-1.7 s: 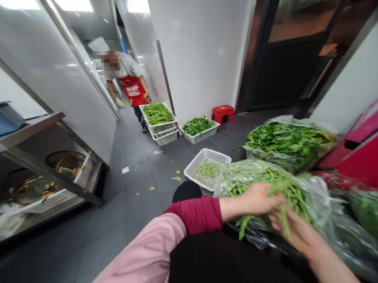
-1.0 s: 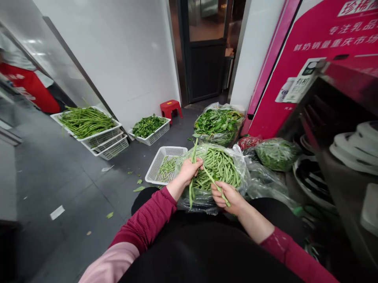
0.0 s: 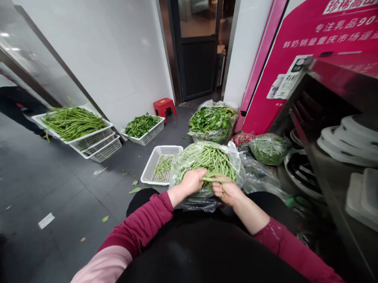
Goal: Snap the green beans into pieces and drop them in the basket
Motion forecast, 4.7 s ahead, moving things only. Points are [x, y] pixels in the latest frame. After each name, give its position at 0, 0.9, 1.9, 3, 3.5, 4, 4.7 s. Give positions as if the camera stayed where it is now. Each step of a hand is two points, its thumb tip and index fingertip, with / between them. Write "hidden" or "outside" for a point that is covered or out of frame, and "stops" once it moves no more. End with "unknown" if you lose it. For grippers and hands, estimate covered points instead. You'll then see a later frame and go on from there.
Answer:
bunch of green beans: [214, 179] [193, 175] [206, 183] [212, 182] [217, 189] [220, 180] [203, 176]
left hand: [206, 177]/[205, 177] [188, 148]/[186, 154] [202, 165]/[198, 168] [207, 177]/[204, 179] [217, 189]/[215, 193] [204, 173]/[200, 175] [191, 143]/[194, 149]
right hand: [212, 173]/[216, 178] [205, 188]/[206, 194] [211, 179]/[212, 184] [212, 181]/[213, 184] [215, 179]/[215, 181] [217, 173]/[216, 181] [213, 188]/[211, 192]

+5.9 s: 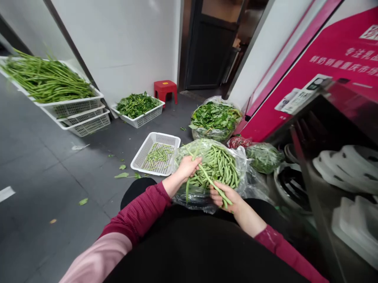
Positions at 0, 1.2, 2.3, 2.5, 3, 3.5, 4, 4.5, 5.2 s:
bunch of green beans: [211, 183] [234, 188] [213, 191] [214, 190] [229, 188] [222, 195] [233, 190] [231, 203] [229, 202]
left hand: [202, 157]/[200, 164] [221, 177]/[217, 181] [209, 140]/[204, 149] [208, 141]/[205, 149] [217, 150]/[213, 159] [216, 153]/[213, 160] [224, 169]/[220, 173] [224, 179]/[218, 179] [224, 182]/[218, 185]
right hand: [213, 182]/[212, 187] [239, 181]/[242, 187] [215, 194]/[211, 193] [217, 194]/[214, 194] [231, 174]/[231, 178] [217, 186]/[214, 187] [228, 175]/[230, 178] [223, 188]/[219, 192] [224, 187]/[220, 191]

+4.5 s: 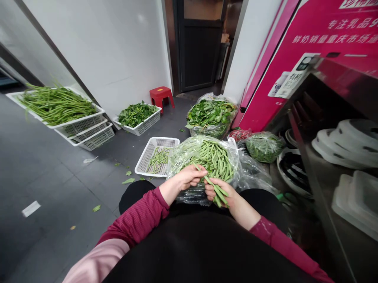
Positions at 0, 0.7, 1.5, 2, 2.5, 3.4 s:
bunch of green beans: [216, 192] [215, 191] [172, 141] hidden hidden hidden
left hand: [208, 170]/[204, 171] [208, 174]/[205, 177] [203, 177]/[206, 172] [214, 175]/[211, 175] [209, 178]/[205, 182] [199, 166]/[199, 172]
right hand: [208, 179]/[206, 183] [210, 179]/[208, 183] [172, 128]/[172, 132] [227, 175]/[226, 172] [213, 176]/[211, 181] [207, 173]/[205, 179]

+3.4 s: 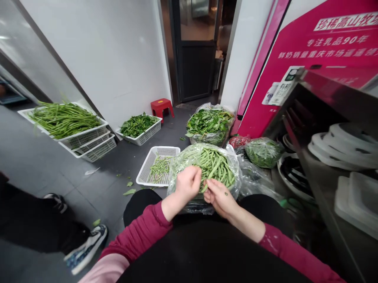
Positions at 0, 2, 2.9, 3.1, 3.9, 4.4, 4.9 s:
bunch of green beans: [204, 187] [217, 195] [231, 180] [232, 180] [218, 190] [219, 191] [227, 196]
left hand: [200, 172]/[201, 178] [215, 184]/[211, 187] [217, 164]/[215, 163] [223, 165]/[221, 169] [214, 188]/[215, 198] [205, 169]/[200, 176] [221, 167]/[217, 171]

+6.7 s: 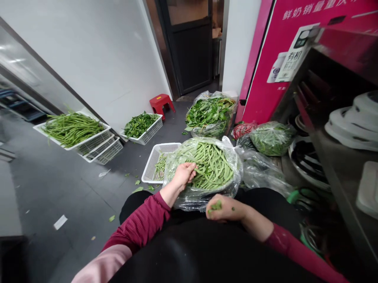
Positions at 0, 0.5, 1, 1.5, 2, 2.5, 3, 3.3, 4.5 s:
bunch of green beans: [216, 206] [217, 191] [232, 181] [219, 185] [229, 173] [225, 190] [221, 187] [220, 193] [226, 178]
left hand: [199, 164]/[200, 170] [212, 182]/[209, 186] [216, 160]/[212, 158] [216, 201]/[211, 204] [199, 171]/[198, 180] [204, 150]/[207, 159] [216, 174]/[216, 178] [210, 172]/[213, 178] [195, 137]/[198, 136]
right hand: [209, 205]/[212, 210] [209, 188]/[211, 188] [225, 170]/[228, 172] [213, 172]/[212, 175] [223, 169]/[223, 169] [219, 180]/[216, 183] [215, 174]/[212, 178] [211, 180]/[209, 179] [222, 170]/[222, 168]

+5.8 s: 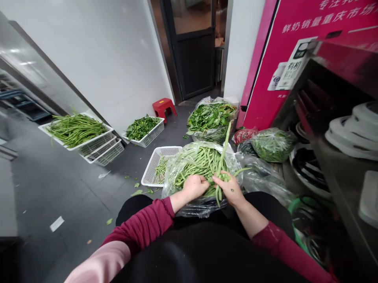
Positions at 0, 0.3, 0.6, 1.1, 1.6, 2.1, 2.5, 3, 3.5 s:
bunch of green beans: [221, 182] [218, 190] [220, 198] [220, 198] [217, 197] [222, 197] [221, 193] [216, 206] [209, 174]
left hand: [205, 182]/[204, 188] [207, 165]/[206, 177] [213, 161]/[210, 164] [204, 159]/[201, 161] [215, 177]/[210, 180] [201, 157]/[203, 161] [211, 206]/[218, 202] [208, 191]/[205, 195] [199, 186]/[197, 189]
right hand: [214, 177]/[215, 176] [211, 186]/[212, 184] [213, 195]/[213, 195] [212, 183]/[213, 190] [212, 182]/[209, 187] [213, 182]/[212, 185] [219, 176]/[219, 180] [207, 195]/[205, 199] [198, 166]/[199, 165]

